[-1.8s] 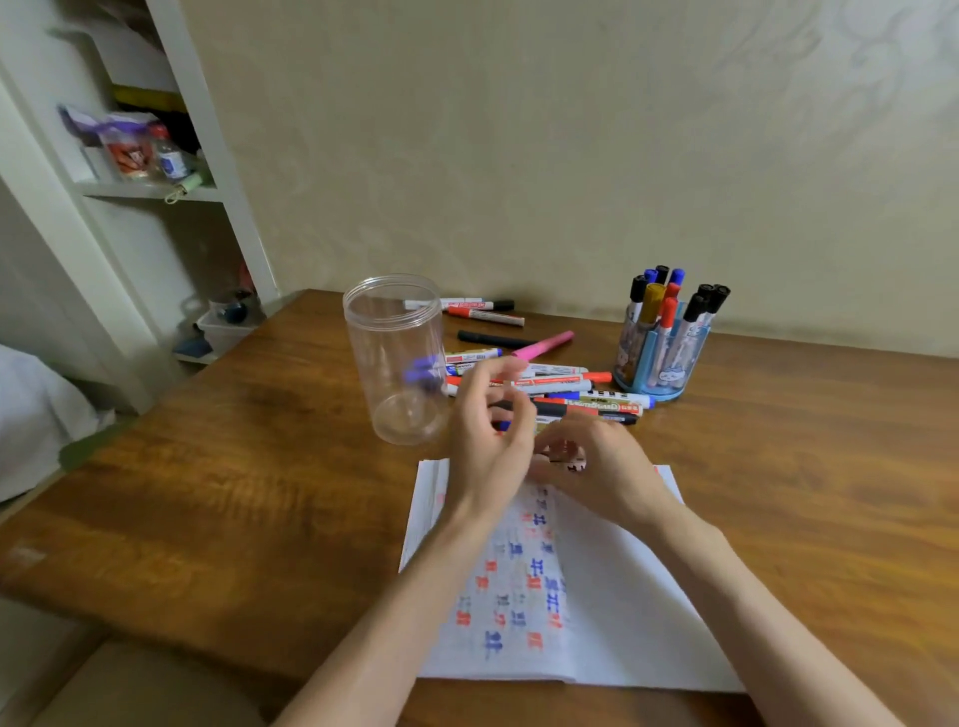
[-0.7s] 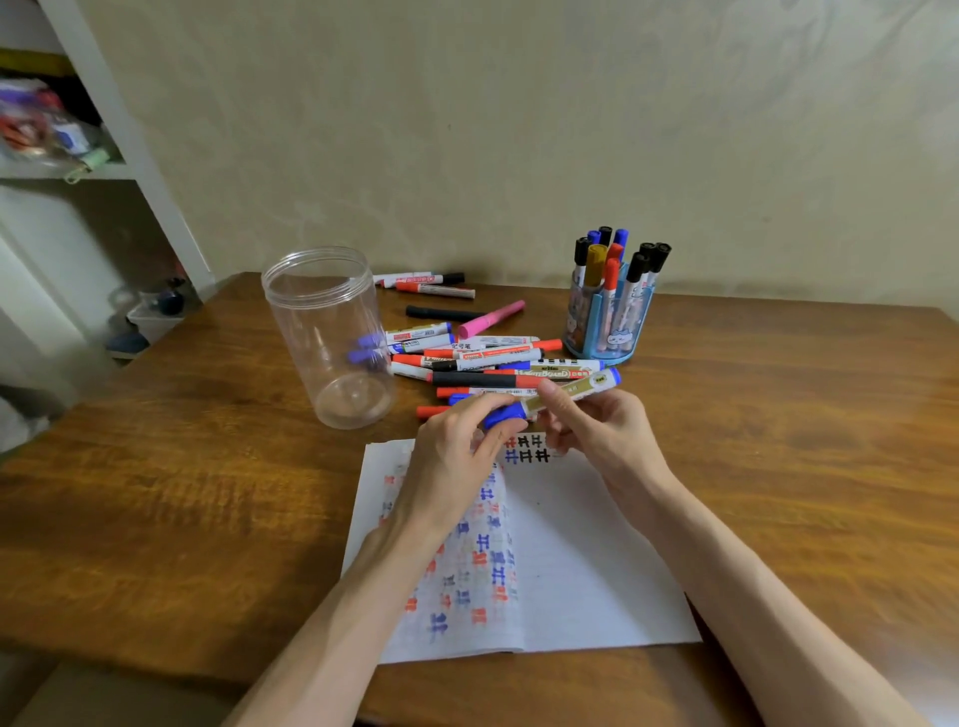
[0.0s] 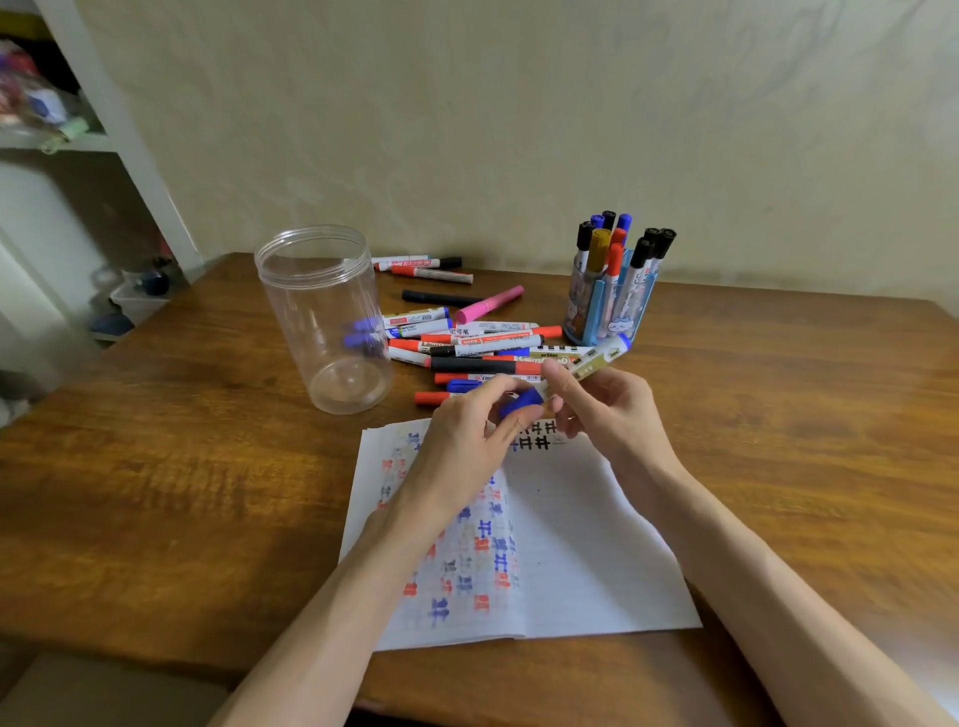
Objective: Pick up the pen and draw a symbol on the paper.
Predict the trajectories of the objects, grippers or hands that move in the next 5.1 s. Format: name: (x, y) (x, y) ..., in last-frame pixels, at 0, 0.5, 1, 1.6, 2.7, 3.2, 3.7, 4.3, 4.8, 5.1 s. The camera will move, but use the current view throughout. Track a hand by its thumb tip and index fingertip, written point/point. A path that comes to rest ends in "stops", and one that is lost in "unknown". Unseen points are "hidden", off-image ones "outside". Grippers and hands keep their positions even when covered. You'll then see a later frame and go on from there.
white and gold marker with blue end: (577, 370) (583, 387) (602, 378) (582, 388) (594, 393) (590, 394) (598, 389) (626, 387) (608, 397) (608, 397)
blue marker cap: (520, 402) (525, 417) (540, 408) (519, 420) (530, 415) (527, 420) (531, 414) (508, 416) (508, 428) (506, 428)
left hand: (544, 408)/(534, 387) (543, 417)/(542, 406) (554, 408)/(557, 424) (544, 419)/(530, 415) (544, 415)/(551, 429) (541, 420)/(543, 418) (546, 412)/(554, 433) (531, 417)/(527, 416) (532, 428)/(524, 425) (529, 427)/(522, 424)
right hand: (546, 362)/(547, 400) (551, 381)/(558, 415) (569, 376)/(571, 404) (550, 384)/(559, 425) (561, 389)/(562, 416) (552, 389)/(553, 417) (556, 392)/(552, 412) (588, 387)/(590, 405) (572, 405)/(583, 424) (574, 411)/(589, 428)

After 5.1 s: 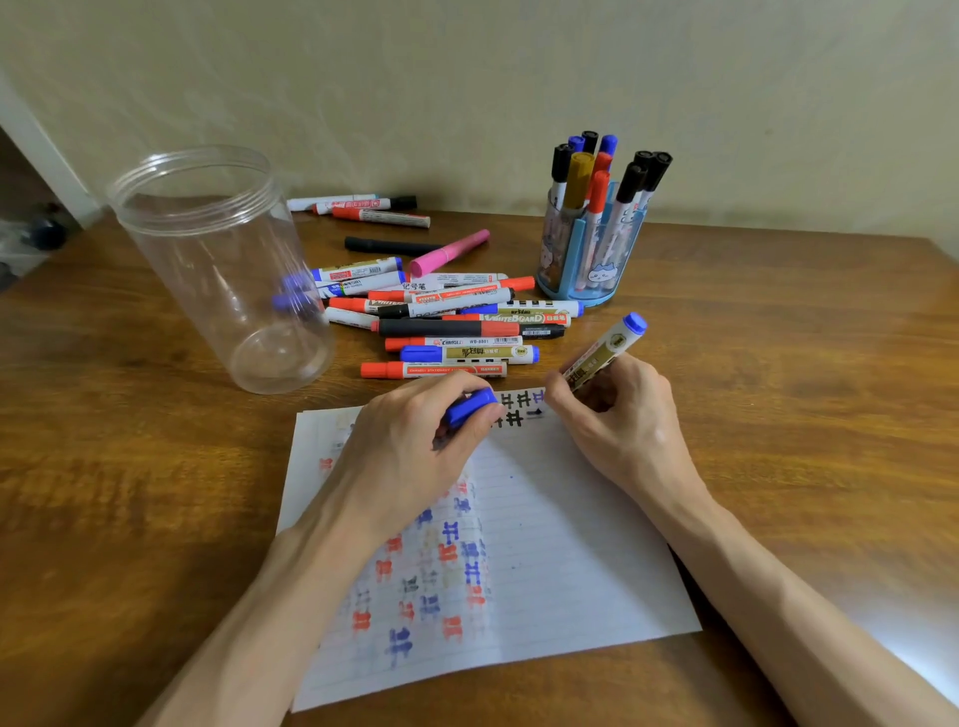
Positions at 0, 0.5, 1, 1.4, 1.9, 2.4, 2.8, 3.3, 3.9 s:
white and gold marker with blue end: (592, 363) (587, 364) (589, 367) (601, 359) (616, 352) (581, 363) (540, 381) (526, 388) (512, 371)
blue marker cap: (470, 406) (470, 405) (470, 404) (468, 403) (481, 399) (481, 401) (466, 390) (455, 395) (448, 372)
left hand: (499, 405)/(490, 399) (499, 406)/(493, 397) (496, 405)/(490, 396) (498, 405)/(492, 394) (498, 409)/(503, 379) (503, 417)/(499, 381) (484, 406)/(483, 375) (464, 400)/(476, 372) (473, 382)/(474, 357)
right hand: (552, 379)/(570, 400) (552, 382)/(568, 405) (551, 378)/(569, 408) (560, 372)/(578, 400) (569, 353)/(568, 364) (537, 378)/(536, 377) (557, 377)/(552, 377) (528, 400)/(529, 382) (524, 379)/(524, 359)

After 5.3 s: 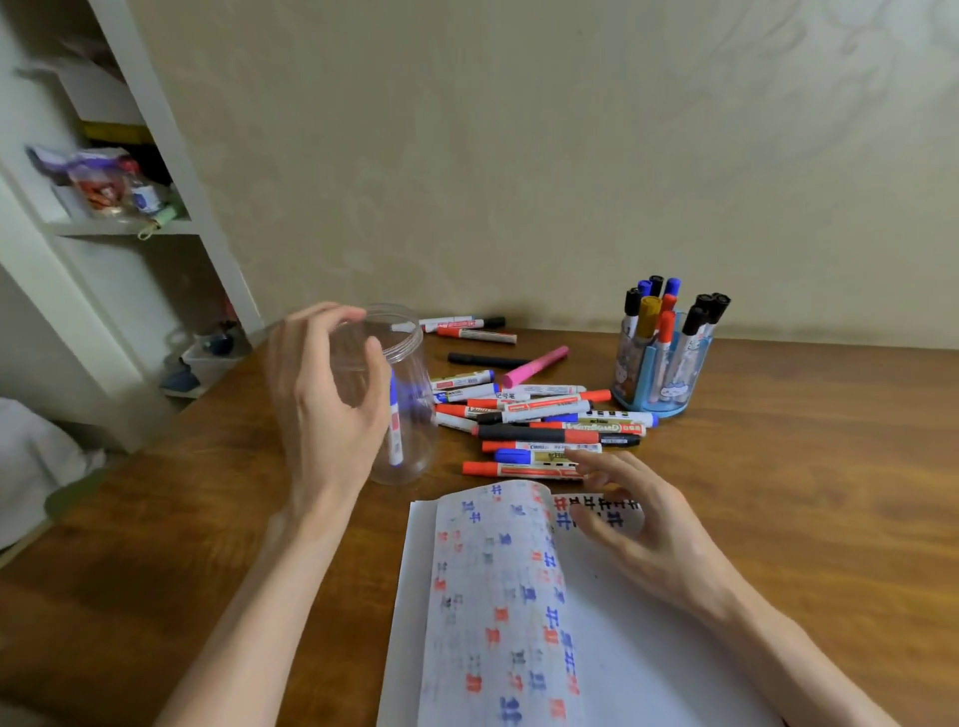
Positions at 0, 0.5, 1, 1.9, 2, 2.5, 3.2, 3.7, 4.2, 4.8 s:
slim red and white marker: (523, 471) (559, 472) (588, 445) (671, 466) (673, 463) (718, 453) (696, 471) stops
red marker cap: (479, 469) hidden hidden (600, 482) (604, 481) (566, 467) (561, 489) stops
left hand: (377, 345)/(364, 326) (548, 462)/(546, 440) (571, 451)/(567, 438) (608, 486)/(614, 468) (610, 484)/(616, 469) (574, 470)/(584, 458) (581, 500)/(578, 479) stops
right hand: (576, 509)/(570, 454) (611, 494)/(603, 456) (613, 468)/(621, 444) (647, 452)/(633, 482) (650, 448)/(638, 481) (700, 435)/(682, 466) (658, 484)/(655, 492) (658, 484)/(659, 494) stops

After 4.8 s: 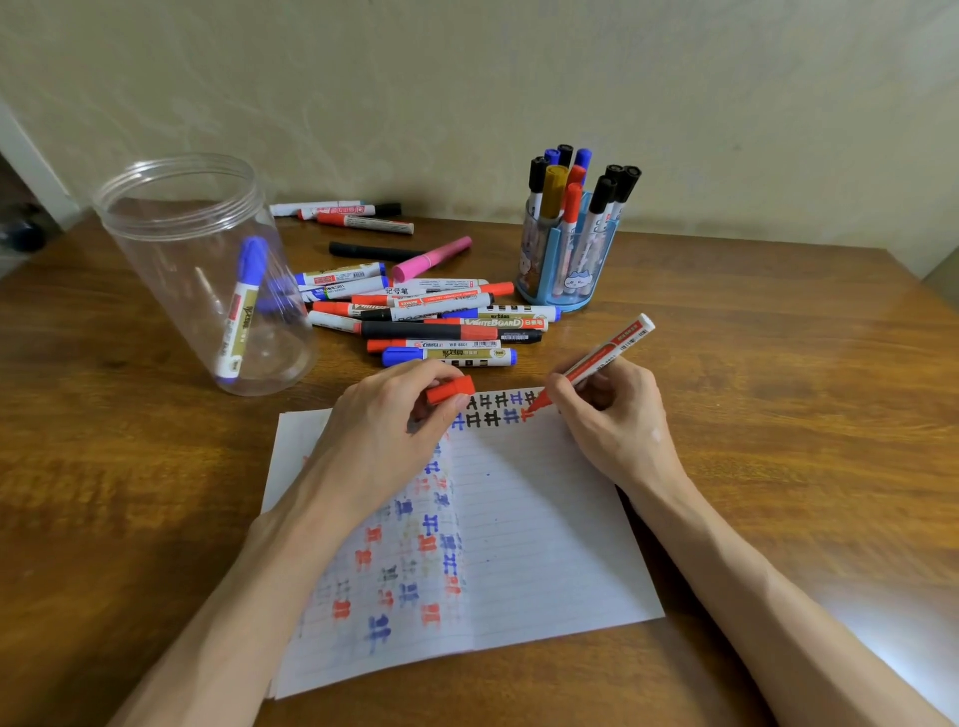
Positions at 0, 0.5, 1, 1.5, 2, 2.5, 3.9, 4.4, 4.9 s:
slim red and white marker: (592, 363) (590, 362) (574, 363) (538, 372) (515, 390) (508, 383) (272, 304) stops
red marker cap: (450, 391) (456, 393) (470, 395) (461, 385) (448, 387) (447, 375) (264, 251) stops
white and gold marker with blue end: (453, 355) (453, 355) (453, 355) (453, 355) (453, 355) (453, 355) (453, 355) (451, 356) (479, 348)
blue marker cap: (402, 355) (402, 355) (402, 355) (402, 355) (402, 355) (402, 355) (402, 355) (392, 358) (422, 363)
left hand: (466, 400)/(465, 379) (471, 409)/(473, 379) (482, 415)/(478, 379) (472, 399)/(471, 370) (459, 396)/(466, 366) (468, 387)/(469, 365) (152, 179)/(130, 131) (484, 345)/(494, 314) (450, 372)/(446, 327)
right hand: (551, 379)/(551, 392) (552, 383)/(550, 391) (531, 373)/(531, 368) (565, 351)/(526, 366) (534, 397)/(524, 385) (528, 396)/(520, 379) (438, 355)/(418, 325) (503, 373)/(508, 349) (529, 339)/(524, 329)

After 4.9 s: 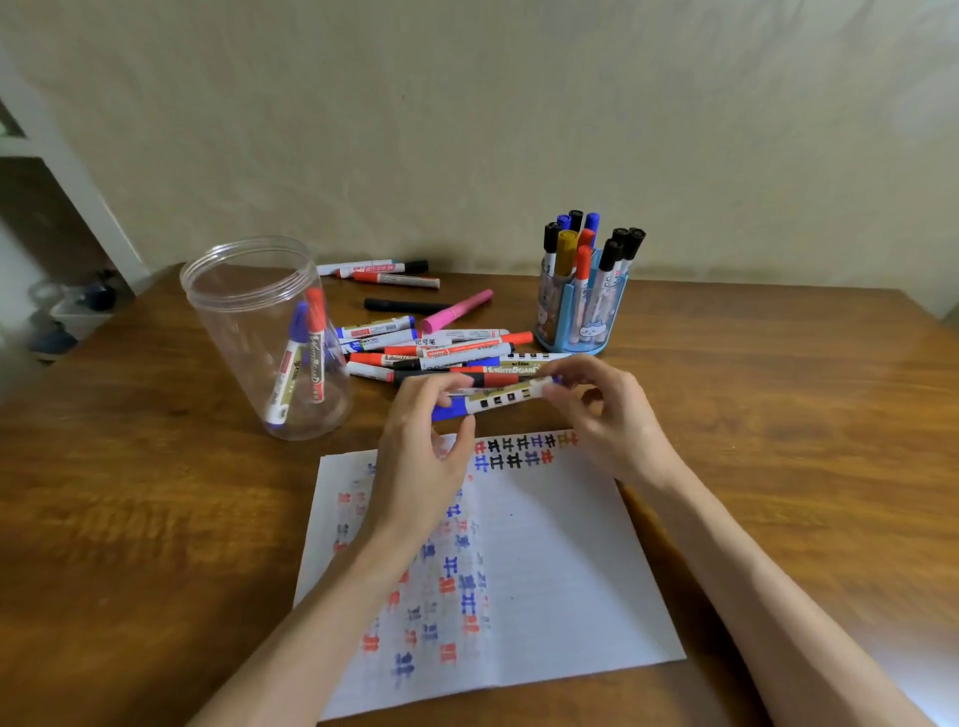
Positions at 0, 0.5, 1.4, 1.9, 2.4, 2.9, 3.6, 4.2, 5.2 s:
white and gold marker with blue end: (501, 396) (554, 395) (559, 386) (547, 397) (556, 395) (561, 400) (649, 364) (616, 383) (614, 401)
blue marker cap: (448, 409) (494, 420) (504, 418) (491, 425) (498, 424) (508, 427) (453, 412) (483, 432) (484, 438)
left hand: (474, 418)/(470, 377) (515, 437)/(508, 393) (515, 427)/(515, 408) (516, 429)/(514, 434) (517, 421)/(510, 459) (528, 424)/(530, 430) (471, 406)/(470, 438) (509, 438)/(506, 430) (511, 442)/(506, 435)
right hand: (547, 387)/(542, 377) (528, 393)/(527, 418) (543, 384)/(525, 403) (532, 386)/(523, 414) (541, 384)/(527, 407) (542, 377)/(536, 417) (634, 341)/(619, 377) (575, 387)/(578, 405) (579, 415)/(585, 435)

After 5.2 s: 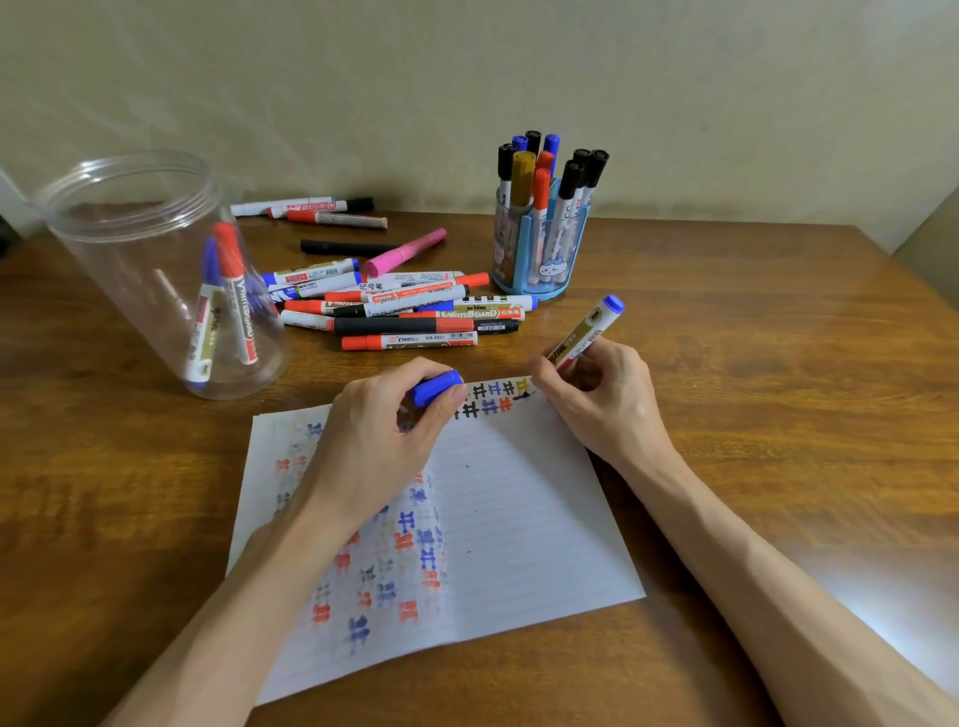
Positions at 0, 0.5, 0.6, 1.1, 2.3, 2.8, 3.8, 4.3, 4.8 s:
white and gold marker with blue end: (575, 342) (576, 343) (582, 343) (570, 348) (566, 336) (529, 359) (508, 390) (497, 380) (375, 295)
blue marker cap: (437, 387) (438, 387) (438, 387) (437, 388) (453, 388) (444, 380) (439, 392) (429, 378) (316, 238)
left hand: (464, 389)/(459, 382) (464, 390)/(459, 382) (466, 390)/(460, 382) (464, 389)/(459, 382) (465, 404)/(461, 370) (460, 394)/(458, 368) (450, 398)/(455, 382) (450, 390)/(451, 369) (338, 249)/(305, 201)
right hand: (538, 358)/(545, 379) (540, 360)/(544, 374) (544, 355)/(546, 371) (535, 368)/(540, 387) (532, 341)/(530, 348) (535, 339)/(501, 356) (514, 394)/(504, 385) (504, 390)/(494, 374) (448, 395)/(428, 336)

